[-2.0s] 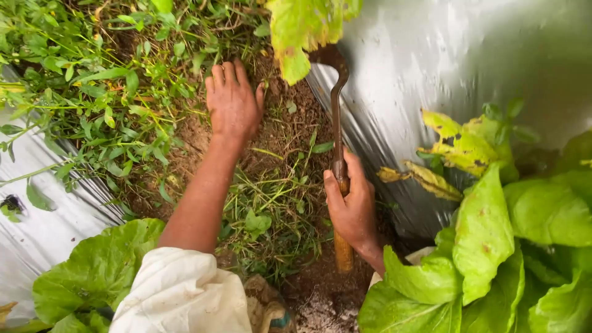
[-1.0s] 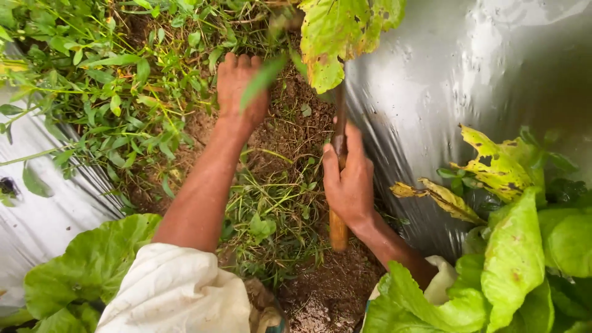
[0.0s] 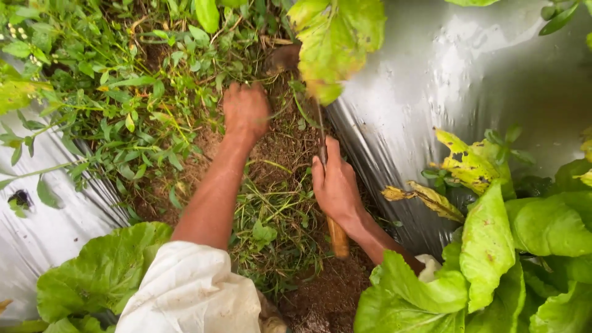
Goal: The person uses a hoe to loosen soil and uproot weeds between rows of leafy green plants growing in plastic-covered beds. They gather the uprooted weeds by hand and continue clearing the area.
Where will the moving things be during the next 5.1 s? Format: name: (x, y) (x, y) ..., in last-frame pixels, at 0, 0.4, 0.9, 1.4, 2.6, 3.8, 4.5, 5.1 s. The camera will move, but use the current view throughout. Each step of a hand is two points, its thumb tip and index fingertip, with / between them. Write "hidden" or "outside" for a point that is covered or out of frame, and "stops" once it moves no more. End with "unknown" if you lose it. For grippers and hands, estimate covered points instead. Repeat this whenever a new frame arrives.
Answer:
curved hand hoe with wooden handle: (323, 137) (325, 138) (325, 119) (320, 143) (331, 148) (336, 199) (325, 218) (336, 200)
pile of uprooted weeds: (273, 225) (273, 225) (273, 225) (273, 225) (273, 225) (271, 240) (278, 227) (279, 224)
left hand: (262, 98)/(256, 100) (262, 104)/(257, 102) (264, 100)/(260, 106) (264, 104)/(261, 109) (268, 110)/(272, 117) (264, 211)/(269, 219) (249, 203)/(244, 188) (249, 191)/(247, 174)
right hand: (319, 160)/(318, 144) (321, 161)/(320, 145) (318, 162)/(322, 143) (316, 166)/(321, 146) (329, 175)/(333, 154) (328, 230)/(329, 203) (325, 238)/(326, 222) (334, 232)/(332, 213)

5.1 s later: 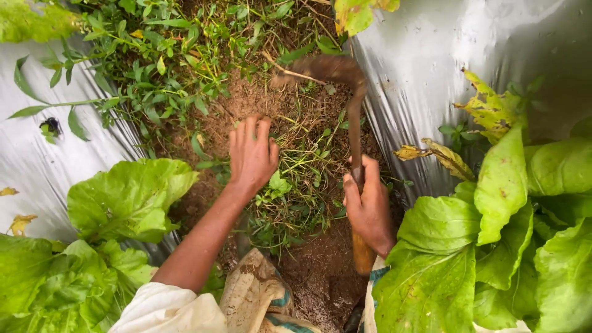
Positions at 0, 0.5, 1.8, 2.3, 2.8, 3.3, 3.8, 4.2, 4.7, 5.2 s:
curved hand hoe with wooden handle: (356, 148) (387, 114) (382, 101) (360, 92) (360, 73) (365, 121) (362, 158) (355, 154) (356, 130) (366, 144)
left hand: (270, 139)/(270, 123) (337, 97)/(324, 81) (325, 36)/(326, 43) (296, 44)/(297, 60) (299, 53)/(302, 65) (303, 100)/(299, 103) (290, 126)/(291, 115) (294, 95)/(288, 78) (283, 89)/(286, 81) (267, 103)/(285, 91)
right hand: (351, 178)/(351, 162) (370, 144)/(375, 131) (368, 135)/(378, 120) (349, 121)/(359, 103) (354, 106)/(365, 80) (357, 137)/(365, 115) (346, 183)/(361, 154) (339, 181)/(353, 157) (339, 162)/(356, 138) (360, 167)/(372, 144)

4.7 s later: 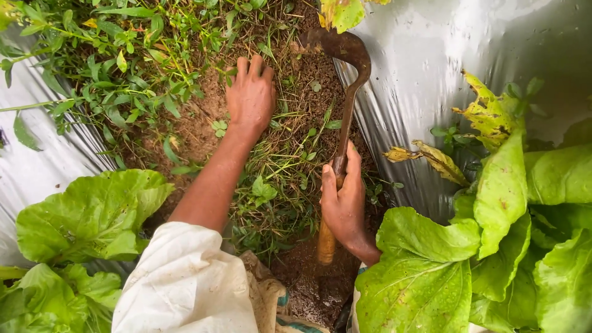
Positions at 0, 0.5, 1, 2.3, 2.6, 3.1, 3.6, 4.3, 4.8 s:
curved hand hoe with wooden handle: (345, 134) (355, 147) (357, 143) (386, 169) (362, 166) (312, 111) (318, 122) (355, 180) (343, 165)
left hand: (264, 86)/(267, 77) (247, 102)/(266, 89) (251, 104)/(265, 106) (260, 152)/(257, 150) (246, 151)/(251, 142) (238, 143)/(248, 141) (242, 157)/(254, 153) (229, 168)/(233, 164) (220, 161)/(225, 156)
right hand: (328, 169)/(344, 142) (350, 172)/(361, 147) (354, 165)/(358, 142) (375, 196)/(386, 168) (357, 186)/(363, 160) (309, 129)/(309, 106) (313, 135)/(311, 117) (357, 200)/(353, 179) (337, 184)/(335, 160)

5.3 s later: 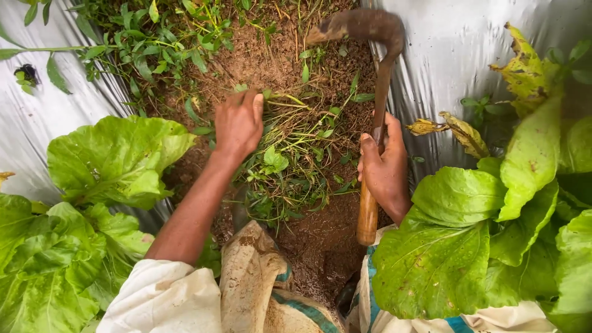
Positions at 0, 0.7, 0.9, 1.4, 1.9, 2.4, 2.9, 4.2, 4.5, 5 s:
curved hand hoe with wooden handle: (379, 118) (399, 90) (401, 84) (391, 84) (365, 76) (383, 73) (384, 72) (393, 64) (387, 72) (383, 68)
left hand: (261, 98)/(257, 95) (329, 33)/(286, 19) (323, 39)/(286, 29) (296, 57)/(284, 52) (304, 47)/(309, 57) (314, 50)/(312, 67) (311, 52)/(310, 68) (312, 52)/(311, 67) (314, 51)/(313, 66) (311, 55)/(309, 69)
right hand: (367, 137)/(375, 115) (385, 118)/(400, 95) (386, 114)/(402, 89) (379, 114)/(395, 89) (357, 97)/(369, 67) (375, 107)/(392, 74) (374, 100)/(389, 69) (386, 97)/(403, 59) (380, 107)/(394, 71) (374, 96)/(392, 58)

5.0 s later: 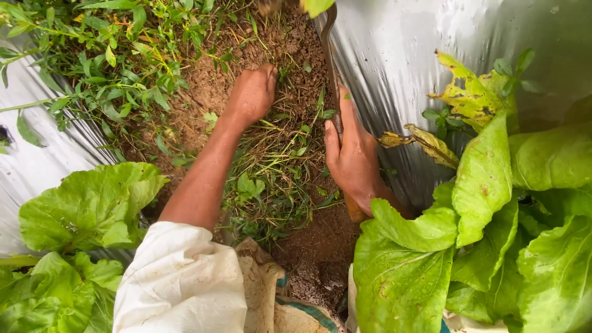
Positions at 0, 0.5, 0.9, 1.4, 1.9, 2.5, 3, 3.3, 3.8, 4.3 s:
curved hand hoe with wooden handle: (335, 93) (346, 105) (359, 106) (358, 107) (359, 106) (346, 114) (346, 112) (341, 125) (345, 138) (325, 197)
left hand: (273, 77)/(274, 89) (278, 84)/(281, 96) (271, 89)/(274, 99) (283, 72)/(269, 77) (267, 76)/(273, 84) (269, 83)/(273, 90) (271, 93)/(273, 98) (272, 94)/(273, 99) (273, 106)/(270, 111) (249, 155)/(246, 155)
right hand: (330, 121)/(342, 81) (347, 147)/(353, 108) (357, 133)/(365, 97) (352, 137)/(364, 104) (352, 137)/(365, 102) (347, 147)/(352, 112) (350, 143)/(355, 109) (338, 156)/(346, 128) (339, 172)/(344, 144) (324, 217)/(323, 184)

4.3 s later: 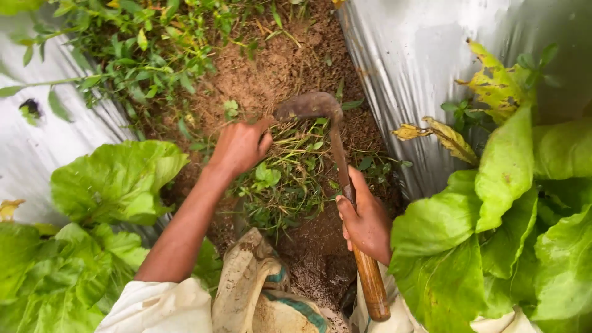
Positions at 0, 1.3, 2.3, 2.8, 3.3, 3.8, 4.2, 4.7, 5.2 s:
curved hand hoe with wooden handle: (344, 180) (285, 167) (318, 77) (314, 37) (316, 51) (300, 53) (284, 60) (269, 26) (262, 25)
leafy weed clump with long stems: hidden (195, 10) (195, 10) (195, 10) (200, 29) (206, 28) (212, 29) (226, 40) (231, 43)
left hand: (270, 138)/(266, 139) (248, 162)/(230, 146) outside (232, 7)/outside (213, 34)/(155, 16) (197, 42)/(180, 49) (201, 54)/(195, 58) (208, 62)/(208, 66) (208, 69)/(210, 74)
right hand: (343, 199)/(343, 169) (271, 200)/(288, 164) (299, 109)/(315, 73) (300, 71)/(317, 34) (306, 81)/(317, 48) (293, 89)/(303, 52) (281, 93)/(284, 58) (259, 46)/(263, 15) (260, 59)/(255, 42)

